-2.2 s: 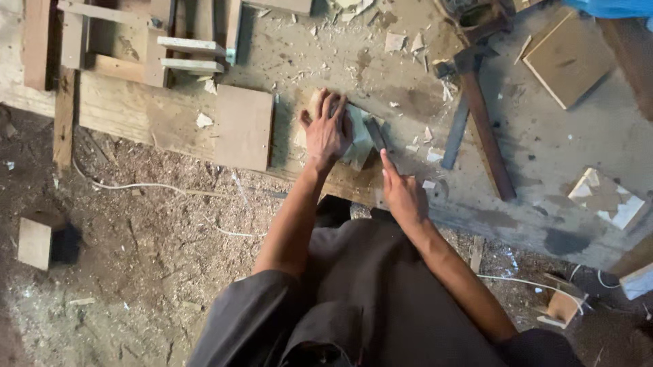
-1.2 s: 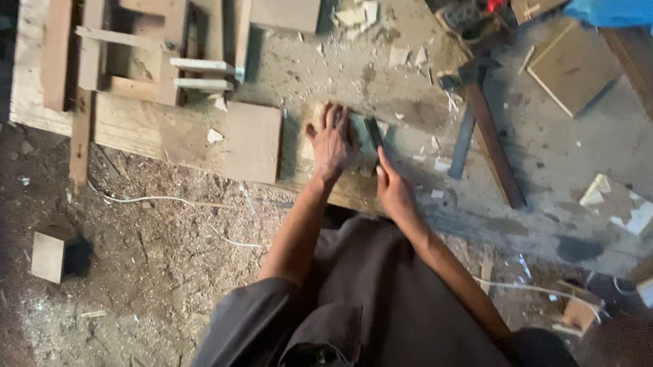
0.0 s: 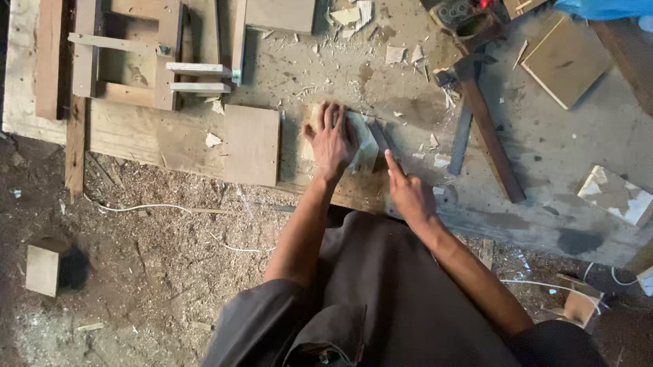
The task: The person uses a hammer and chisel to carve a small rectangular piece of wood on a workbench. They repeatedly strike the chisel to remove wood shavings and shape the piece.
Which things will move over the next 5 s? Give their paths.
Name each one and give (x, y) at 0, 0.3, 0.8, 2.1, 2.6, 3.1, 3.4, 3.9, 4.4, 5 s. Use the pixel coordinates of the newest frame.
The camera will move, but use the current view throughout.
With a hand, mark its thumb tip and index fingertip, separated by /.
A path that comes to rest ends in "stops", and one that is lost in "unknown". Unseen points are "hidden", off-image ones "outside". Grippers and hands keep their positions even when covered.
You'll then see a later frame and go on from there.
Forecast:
yellow-handled chisel: (389, 156) (388, 154) (384, 153) (380, 147) (378, 146) (373, 146) (388, 148) (396, 160) (409, 183) (400, 179)
left hand: (352, 130)/(342, 103) (350, 126)/(342, 102) (348, 126)/(339, 102) (344, 121)/(333, 100) (342, 120)/(330, 101) (344, 123)/(331, 100) (342, 121)/(331, 97) (347, 122)/(341, 99) (344, 120)/(333, 98) (345, 109)/(339, 96)
right hand: (390, 174)/(391, 152) (383, 172)/(385, 149) (385, 171)/(385, 148) (377, 163)/(378, 140) (377, 160)/(376, 137) (371, 152)/(374, 131) (383, 167)/(385, 145) (395, 177)/(396, 153) (408, 201)/(418, 177) (402, 203)/(402, 180)

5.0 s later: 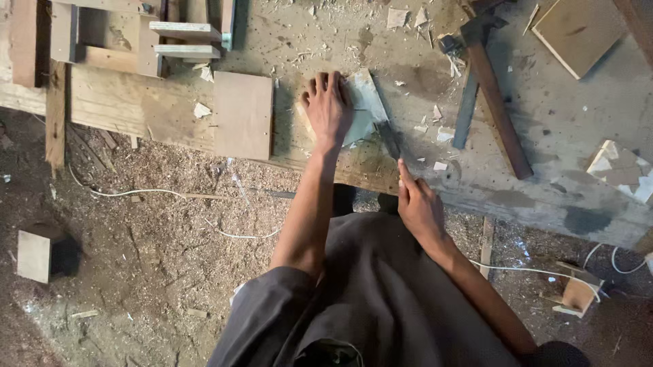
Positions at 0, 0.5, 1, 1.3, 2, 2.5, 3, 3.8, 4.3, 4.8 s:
yellow-handled chisel: (399, 159) (396, 160) (389, 162) (385, 162) (397, 163) (389, 159) (398, 158) (457, 130) (451, 122) (516, 144)
small pale rectangular wood piece: (345, 112) (348, 110) (346, 117) (344, 112) (353, 136) (351, 137) (357, 138) (364, 138) (357, 120) (364, 140)
left hand: (342, 86)/(336, 73) (344, 89)/(341, 77) (341, 101)/(335, 80) (341, 93)/(336, 80) (365, 118)/(367, 93) (361, 121)/(360, 94) (359, 118)/(351, 91) (392, 186)/(388, 125) (369, 160)/(339, 115) (354, 159)/(356, 142)
right hand: (401, 185)/(401, 160) (395, 183)/(396, 161) (390, 184)/(392, 162) (389, 180)/(390, 162) (395, 186)/(399, 162) (386, 183)/(393, 158) (398, 178)/(414, 153) (474, 136)/(482, 129) (468, 125)/(476, 119) (581, 159)/(557, 122)

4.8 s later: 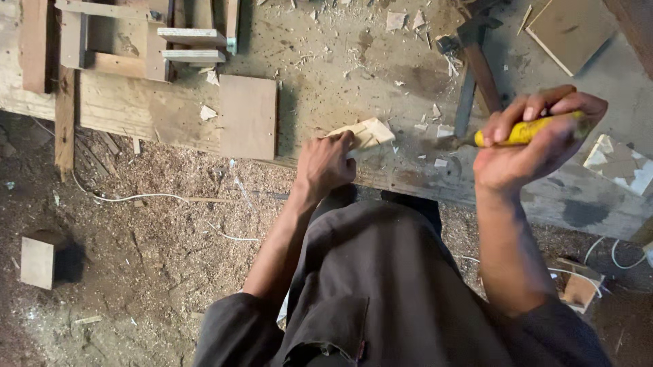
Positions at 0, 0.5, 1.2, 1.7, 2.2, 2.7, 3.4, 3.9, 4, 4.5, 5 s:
yellow-handled chisel: (500, 136) (427, 148) (433, 159) (447, 166) (446, 165) (456, 151) (442, 149) (422, 141) (418, 136) (432, 130) (441, 134)
left hand: (349, 157)/(350, 140) (370, 163)/(353, 148) (364, 154)/(350, 150) (367, 154)/(354, 147) (370, 155)/(352, 150) (370, 151)/(351, 146) (372, 150)/(349, 149) (389, 138)/(386, 125) (384, 135)/(382, 129) (377, 139)/(365, 132) (379, 140)/(365, 137)
right hand: (560, 147)/(538, 114) (504, 156)/(443, 139) (490, 184)/(436, 161) (498, 186)/(442, 165) (503, 180)/(444, 165) (531, 166)/(460, 148) (506, 165)/(444, 150) (431, 162)/(418, 138) (398, 148)/(412, 127) (409, 140)/(418, 125) (422, 129)/(425, 123)

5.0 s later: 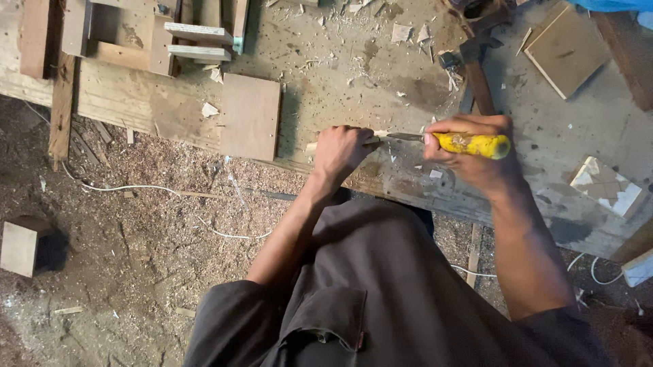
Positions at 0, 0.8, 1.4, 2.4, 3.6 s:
yellow-handled chisel: (445, 142) (444, 141) (433, 139) (423, 115) (387, 97)
left hand: (381, 145)/(367, 142) (380, 147)/(369, 140) (393, 152)/(380, 122) (421, 113)/(439, 120) (377, 82)/(404, 97)
right hand: (428, 136)/(431, 130) (424, 138)/(429, 131) (413, 139)/(422, 131) (393, 143)/(395, 120) (386, 134)/(391, 112)

